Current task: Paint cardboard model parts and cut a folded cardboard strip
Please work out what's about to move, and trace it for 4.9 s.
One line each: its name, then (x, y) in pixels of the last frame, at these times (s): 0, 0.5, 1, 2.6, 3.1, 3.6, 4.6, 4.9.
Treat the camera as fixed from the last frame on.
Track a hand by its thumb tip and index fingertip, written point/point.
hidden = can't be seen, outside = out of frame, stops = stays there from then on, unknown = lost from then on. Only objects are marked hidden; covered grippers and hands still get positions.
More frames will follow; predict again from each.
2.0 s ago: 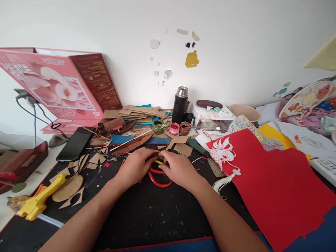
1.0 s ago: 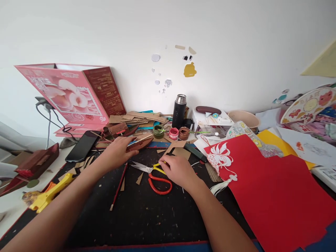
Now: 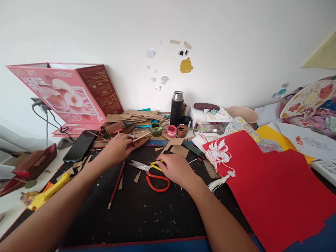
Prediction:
long wooden skewer: (133, 141) (134, 140) (134, 140) (125, 145) stops
brown boat-shaped cardboard piece: (136, 143) (136, 143) (136, 144) (133, 135) (129, 137) stops
left hand: (136, 146)/(136, 147) (135, 147)/(136, 149) (133, 146)/(133, 148) (132, 134)/(133, 135) (147, 153)/(148, 146) (147, 153)/(149, 145) (129, 155)/(132, 148) (154, 173)/(158, 155)
right hand: (158, 161)/(157, 162) (157, 162)/(157, 162) (157, 162)/(157, 162) (157, 164)/(157, 163) (160, 157)/(160, 160) (181, 139)/(181, 141) (188, 131)/(187, 135) (181, 134)/(181, 138)

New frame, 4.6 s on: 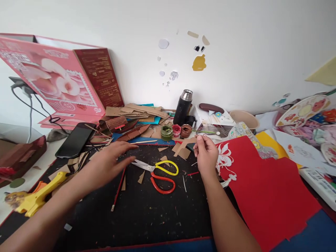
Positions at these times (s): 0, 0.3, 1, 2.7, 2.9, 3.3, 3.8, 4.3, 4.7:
small red-painted cardboard piece: hidden hidden hidden hidden (203, 159) (193, 154) (176, 146) (150, 146) (148, 145)
left hand: (136, 156)/(137, 147) (158, 174)/(162, 154) (173, 206)/(181, 181) unknown
right hand: (199, 135)/(195, 137) (190, 137)/(188, 140) (188, 139)/(185, 141) unknown

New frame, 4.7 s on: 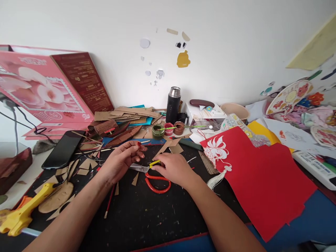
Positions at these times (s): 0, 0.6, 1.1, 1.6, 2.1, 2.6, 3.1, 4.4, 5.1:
scissors with red and yellow handles: (149, 171) (149, 171) (159, 160) (160, 164) stops
small red-painted cardboard piece: (139, 145) (134, 142) (130, 141) (142, 148) (150, 159) (150, 158) (147, 152) (149, 155) (149, 156)
left hand: (141, 146)/(141, 145) (136, 143)/(135, 143) (134, 142)/(133, 142) (143, 148)/(145, 150) (155, 158)/(152, 159) (153, 156)/(152, 158) (150, 152)/(148, 155) (155, 156)/(150, 155) (154, 157)/(151, 155)
right hand: (152, 167)/(153, 160) (159, 162)/(156, 160) (171, 152)/(170, 153) (157, 155)/(154, 155) (152, 159)/(151, 159) (156, 157)/(155, 161) (164, 149)/(167, 157) (160, 154)/(156, 156) (160, 155)/(161, 160)

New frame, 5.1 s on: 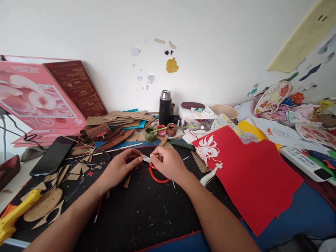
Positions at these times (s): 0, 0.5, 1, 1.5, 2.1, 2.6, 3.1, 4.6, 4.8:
small red-painted cardboard piece: (141, 157) (141, 157) (137, 156) (136, 167) (137, 168) hidden hidden (137, 168) (137, 168)
left hand: (145, 157)/(143, 157) (144, 158)/(142, 157) (140, 156)/(139, 156) (135, 170)/(136, 168) (138, 165)/(139, 163) (143, 161)/(146, 158) (146, 166)/(146, 168) (138, 152)/(141, 149) (130, 147)/(133, 143)
right hand: (152, 156)/(153, 160) (153, 155)/(156, 160) (155, 152)/(160, 160) (152, 153)/(159, 162) (150, 158)/(149, 162) (150, 153)/(160, 162) (141, 161)/(150, 174) (152, 148)/(154, 150) (159, 141)/(163, 147)

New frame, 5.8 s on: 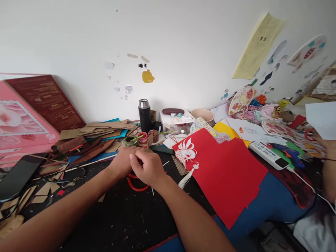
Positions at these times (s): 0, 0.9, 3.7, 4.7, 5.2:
long plain cardboard strip: (130, 156) (102, 169) (127, 125) stops
small cardboard rectangle: hidden (114, 156) (148, 154) stops
green-handled paintbrush: (138, 138) (138, 138) (138, 138) (114, 134) (115, 137)
left hand: (139, 157)/(140, 160) (91, 174)/(94, 173) (134, 153)/(130, 141) (131, 144)/(128, 137) (115, 142)/(112, 138)
right hand: (131, 156)/(138, 165) (127, 160)/(137, 170) (121, 171)/(129, 174) stops

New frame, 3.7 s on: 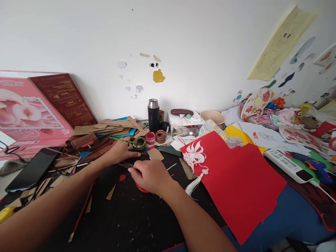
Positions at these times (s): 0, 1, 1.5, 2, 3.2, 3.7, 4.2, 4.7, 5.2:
small red-painted cardboard piece: (122, 178) (122, 178) (122, 178) (122, 178) (123, 177) (116, 168) (106, 160) (103, 158) (97, 156)
green paint jar: (139, 144) (136, 137) stops
green-handled paintbrush: (123, 141) (123, 132) stops
left hand: (142, 153)/(139, 140) (139, 143)/(137, 136) (125, 141)/(121, 136) (97, 152)/(99, 161) (123, 179)/(126, 176) (117, 169)/(120, 167) (106, 159)/(111, 159) (102, 158)/(106, 159) (98, 153)/(105, 154)
right hand: (129, 170)/(137, 173) (129, 172)/(137, 174) (129, 170)/(137, 174) (134, 165)/(140, 173) (136, 162)/(142, 171) (134, 163)/(140, 172) (119, 179)/(123, 184) (111, 199)/(116, 193) (122, 145)/(122, 147)

